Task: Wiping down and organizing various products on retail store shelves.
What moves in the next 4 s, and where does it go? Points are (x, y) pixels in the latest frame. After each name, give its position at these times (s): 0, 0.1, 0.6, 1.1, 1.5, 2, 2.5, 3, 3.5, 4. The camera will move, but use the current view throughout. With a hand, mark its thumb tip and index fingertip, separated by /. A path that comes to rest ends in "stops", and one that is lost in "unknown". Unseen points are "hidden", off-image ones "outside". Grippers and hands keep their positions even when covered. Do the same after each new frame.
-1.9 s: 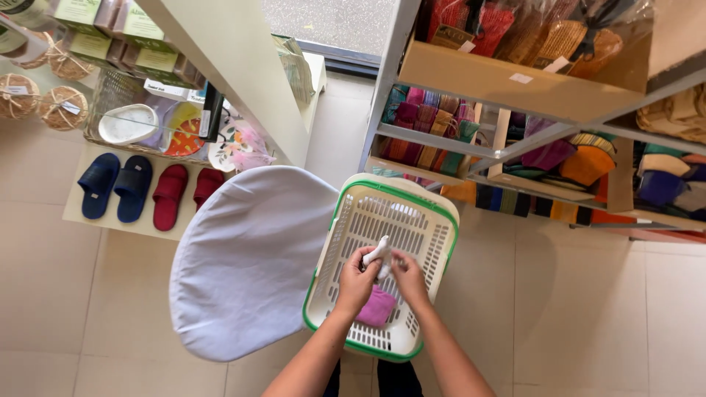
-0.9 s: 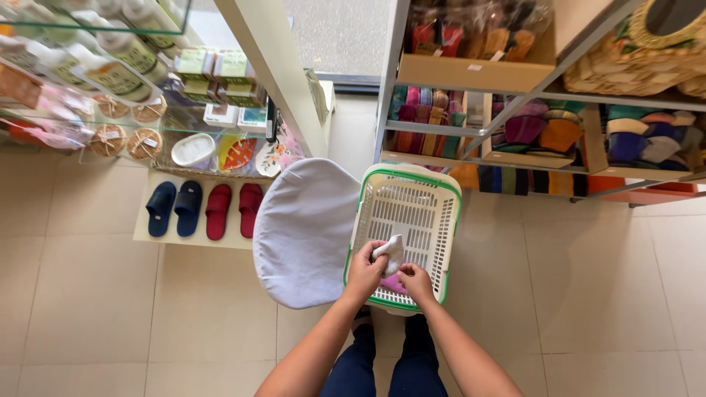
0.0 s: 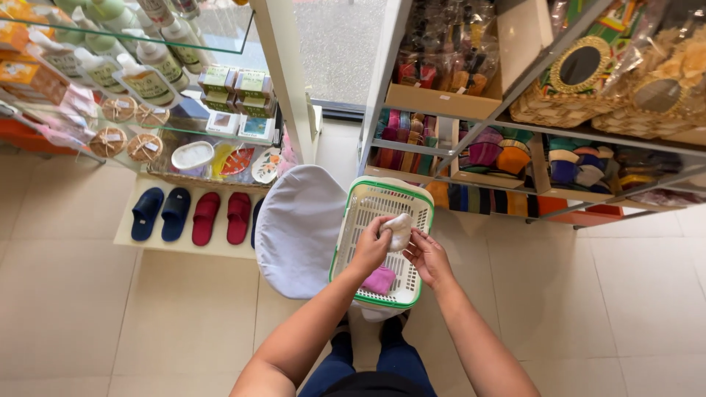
white cleaning cloth: (397, 230) (396, 225) (401, 193) (400, 156) (397, 159) (397, 159) (402, 170) (400, 212) (387, 253) (381, 276)
left hand: (391, 229)/(395, 219) (391, 220)/(392, 213) (390, 180)/(392, 181) (388, 142)/(385, 139) (385, 149)/(384, 147) (390, 147)/(377, 145) (389, 157)/(380, 149) (395, 204)/(388, 201) (370, 251)/(373, 234) (351, 264)/(353, 256)
right hand: (418, 234)/(412, 229) (417, 227)/(412, 223) (415, 180)/(411, 175) (408, 148)/(405, 145) (403, 153)/(399, 149) (400, 152)/(398, 151) (405, 157)/(404, 155) (410, 209)/(406, 205) (389, 256)/(394, 247) (386, 278)/(392, 266)

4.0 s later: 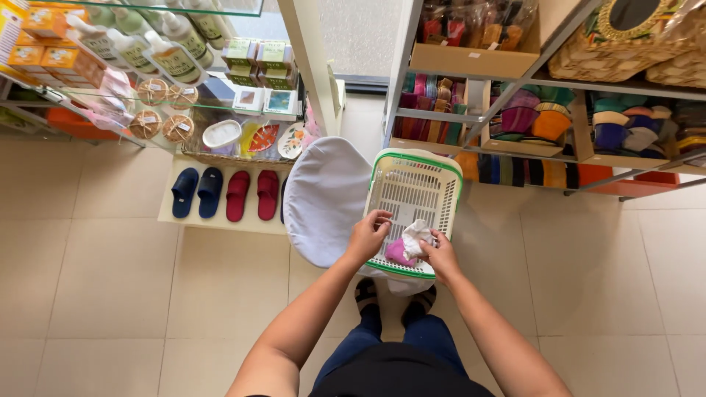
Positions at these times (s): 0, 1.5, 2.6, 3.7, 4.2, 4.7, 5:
white cleaning cloth: (415, 238) (471, 320) (331, 285) (311, 245) (321, 205) (326, 190) (319, 186)
left hand: (388, 223)/(389, 216) (485, 361)/(479, 329) (320, 309)/(323, 281) (277, 245)/(283, 232) (298, 206)/(301, 196) (304, 182)/(305, 172) (306, 180)/(309, 174)
right hand: (420, 240)/(426, 229) (476, 319)/(473, 294) (348, 284)/(351, 267) (322, 238)/(324, 232) (322, 197)/(320, 191) (331, 186)/(327, 182) (325, 183)/(324, 180)

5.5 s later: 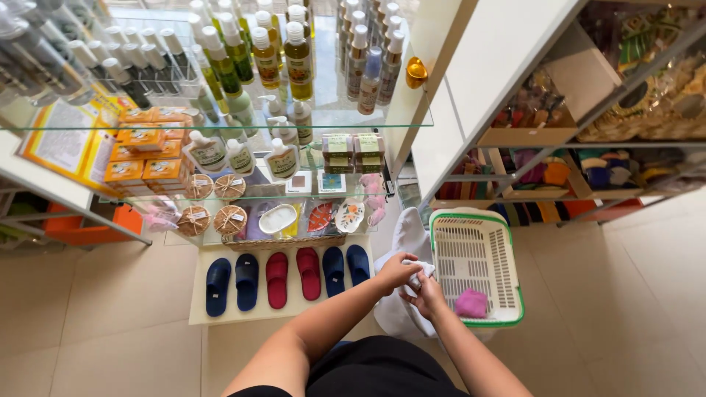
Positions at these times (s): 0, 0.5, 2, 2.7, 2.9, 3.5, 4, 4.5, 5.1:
white cleaning cloth: (419, 273) (420, 291) (442, 364) outside outside outside outside outside outside
chair with white cover: (403, 276) (414, 266) (417, 308) (410, 334) (407, 341) (372, 361) (355, 371) (350, 379) (362, 384)
white basket with green handles: (474, 268) (478, 265) (482, 296) (472, 314) (468, 320) (437, 350) (422, 364) (414, 366) (429, 372)
left hand: (420, 266)/(417, 260) (416, 277)/(411, 271) (440, 356)/(425, 342) outside/(429, 382) outside/(423, 392) outside outside outside outside
right hand: (421, 270)/(416, 264) (418, 289)/(417, 283) (442, 361)/(438, 355) (444, 395)/(440, 389) outside outside outside outside outside

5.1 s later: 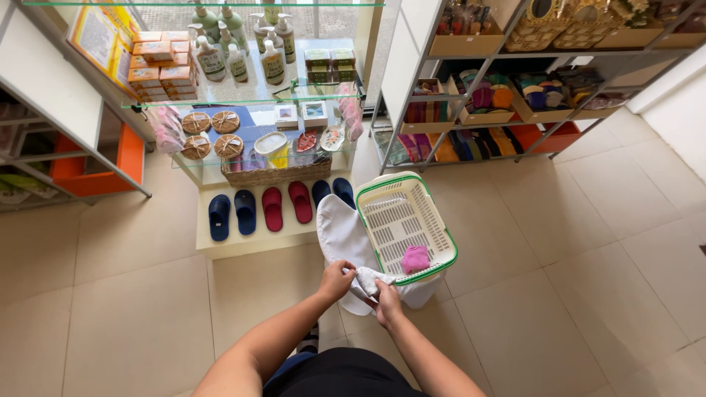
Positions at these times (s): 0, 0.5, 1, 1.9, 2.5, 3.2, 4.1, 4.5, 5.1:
white cleaning cloth: (370, 281) (370, 271) (367, 267) (336, 269) (343, 265) (332, 257) (314, 249) (327, 242) (334, 248)
chair with white cover: (351, 248) (354, 246) (351, 247) (315, 246) (301, 243) (264, 255) (264, 255) (264, 255) (267, 244)
white basket with green handles: (405, 228) (408, 225) (409, 227) (389, 238) (383, 239) (379, 236) (379, 236) (379, 236) (374, 233)
left hand: (354, 270)/(352, 269) (362, 261)/(357, 260) (361, 252)/(358, 254) (331, 253)/(324, 254) (327, 257)/(325, 246) (325, 254)/(328, 248) (301, 238)/(303, 231) (304, 242)/(304, 235) (321, 252)/(322, 247)
right hand: (377, 280)/(375, 275) (367, 269)/(363, 264) (371, 266)/(366, 263) (337, 268)/(332, 266) (343, 260)/(345, 255) (331, 260)/(334, 248) (317, 255)/(316, 249) (332, 246)/(333, 240) (340, 255)/(338, 252)

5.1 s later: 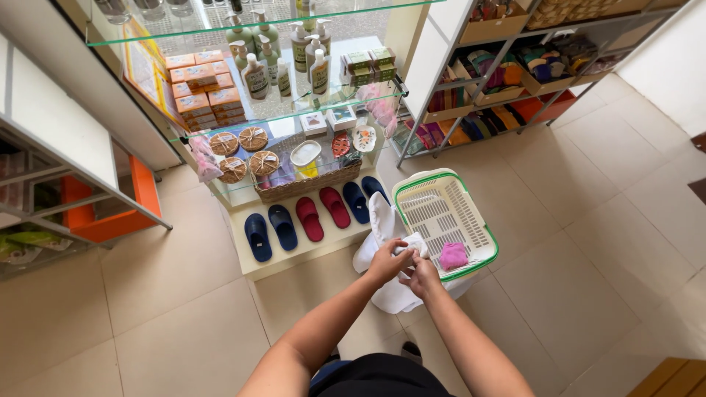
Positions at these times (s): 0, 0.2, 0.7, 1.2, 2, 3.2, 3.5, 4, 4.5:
white cleaning cloth: (413, 246) (417, 247) (412, 253) (403, 253) (343, 277) (319, 315) (321, 317) (306, 308) (288, 303)
chair with white cover: (386, 251) (387, 242) (390, 234) (390, 237) (327, 263) (281, 314) (284, 316) (282, 313) (275, 299)
white basket with green handles: (445, 225) (443, 224) (446, 223) (444, 225) (398, 257) (355, 291) (357, 295) (352, 298) (345, 287)
left hand: (411, 251)/(405, 246) (412, 249)/(407, 246) (409, 242)/(400, 247) (402, 246)/(390, 250) (342, 272)/(334, 272) (303, 301)/(294, 296) (308, 320)/(305, 317) (285, 307)/(281, 307) (282, 297)/(280, 292)
right hand: (415, 251)/(410, 249) (418, 253)/(411, 250) (412, 254)/(404, 252) (399, 254)/(391, 253) (341, 278)/(337, 274) (324, 321)/(321, 311) (327, 316)/(320, 311) (315, 303)/(308, 298) (299, 289)/(291, 288)

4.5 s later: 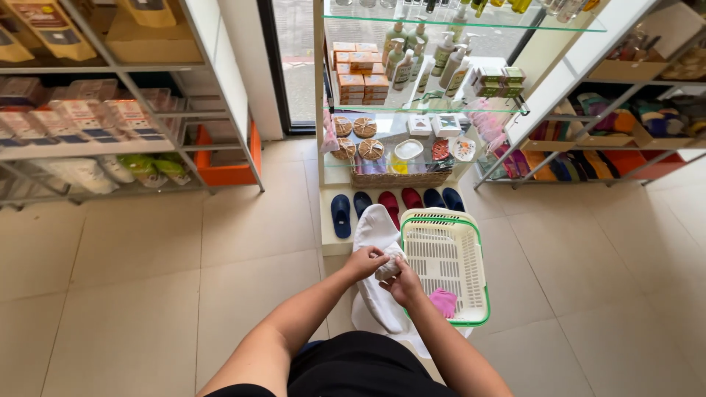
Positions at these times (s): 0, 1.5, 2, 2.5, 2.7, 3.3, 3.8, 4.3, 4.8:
white cleaning cloth: (387, 267) (316, 239) (327, 248) (338, 259) (334, 258) (325, 232) (299, 226) (272, 216) (267, 212)
chair with white cover: (378, 259) (314, 233) (317, 234) (317, 249) (317, 248) (320, 238) (294, 228) (270, 222) (264, 218)
white basket with green handles: (445, 267) (377, 253) (381, 256) (383, 265) (384, 267) (382, 263) (355, 252) (329, 242) (323, 239)
left hand: (388, 258)/(381, 256) (315, 231)/(307, 233) (325, 240)/(316, 241) (327, 253)/(318, 256) (326, 245)/(317, 249) (323, 227)/(316, 231) (294, 218)/(291, 221) (270, 205)/(267, 207) (264, 201)/(261, 203)
right hand: (399, 257)/(389, 256) (318, 242)/(312, 240) (331, 253)/(327, 248) (343, 261)/(334, 259) (341, 258)/(333, 257) (327, 238)/(321, 237) (300, 231)/(295, 227) (273, 219)/(269, 216) (265, 216)/(265, 213)

